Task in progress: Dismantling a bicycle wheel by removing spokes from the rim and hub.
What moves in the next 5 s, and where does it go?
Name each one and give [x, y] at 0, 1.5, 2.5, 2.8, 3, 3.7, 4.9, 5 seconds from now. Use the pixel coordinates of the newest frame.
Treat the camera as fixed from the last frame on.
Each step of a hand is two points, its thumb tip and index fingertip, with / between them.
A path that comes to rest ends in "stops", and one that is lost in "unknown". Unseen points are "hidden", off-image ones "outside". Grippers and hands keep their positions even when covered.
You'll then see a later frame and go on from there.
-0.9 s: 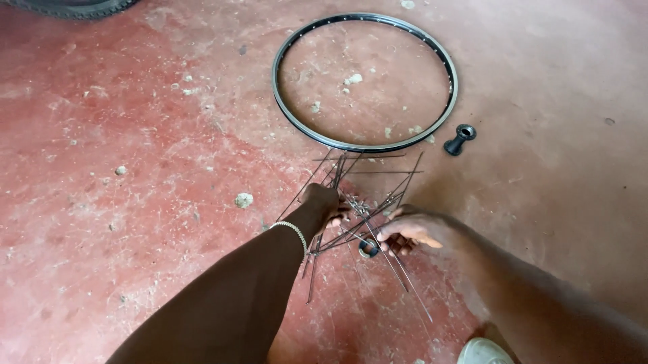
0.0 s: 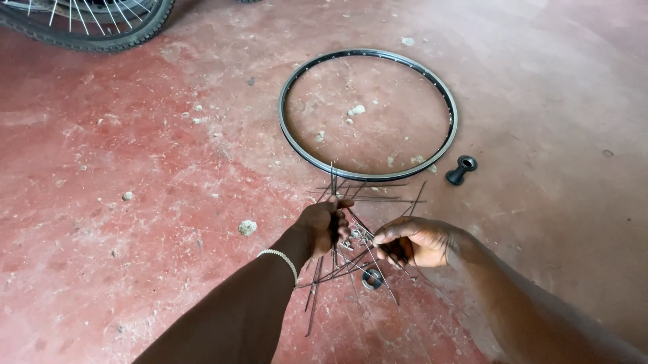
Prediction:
bundle of metal spokes: [334, 222] [324, 234] [318, 229] [323, 222] [316, 220] [307, 214] [338, 236] [341, 236]
thin metal spoke: hidden [367, 251] [355, 243] [328, 237] hidden hidden hidden hidden
thin metal spoke: [387, 200] [387, 200] [387, 200] [387, 200] [387, 200] [380, 205] [347, 233] hidden
left hand: [332, 200]/[351, 203] [334, 217]/[342, 219] [337, 214]/[337, 217] [326, 207]/[332, 203] [320, 203]/[328, 203] [321, 194]/[322, 201] [355, 212]/[354, 230] [354, 218]/[354, 229]
right hand: [381, 238]/[380, 243] [368, 234]/[374, 247] [354, 217]/[352, 224] [331, 230]/[331, 227] [335, 221]/[335, 223] [370, 211]/[370, 202] [359, 226]/[359, 235] [350, 233]/[350, 241]

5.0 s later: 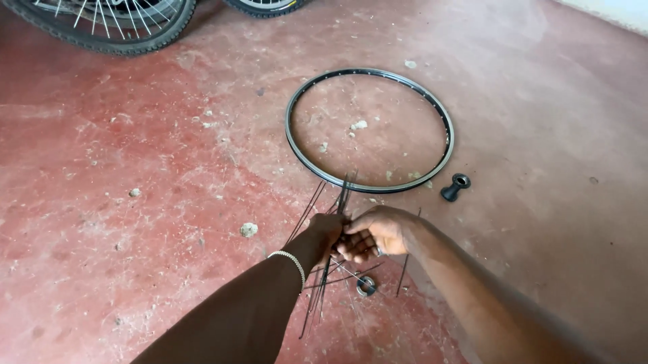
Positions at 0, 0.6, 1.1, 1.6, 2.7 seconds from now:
bundle of metal spokes: [335, 235] [315, 231] [302, 225] [304, 227] [311, 224]
thin metal spoke: [408, 253] [404, 253] [397, 243] [339, 234] [322, 229]
left hand: [349, 218]/[348, 228] [328, 223]/[329, 234] [311, 221]/[295, 219] [310, 231]/[304, 225] [315, 214]/[322, 223]
right hand: [344, 230]/[344, 238] [399, 249]/[407, 254] [388, 230]/[389, 244] [335, 226]/[336, 231] [324, 215]/[324, 219]

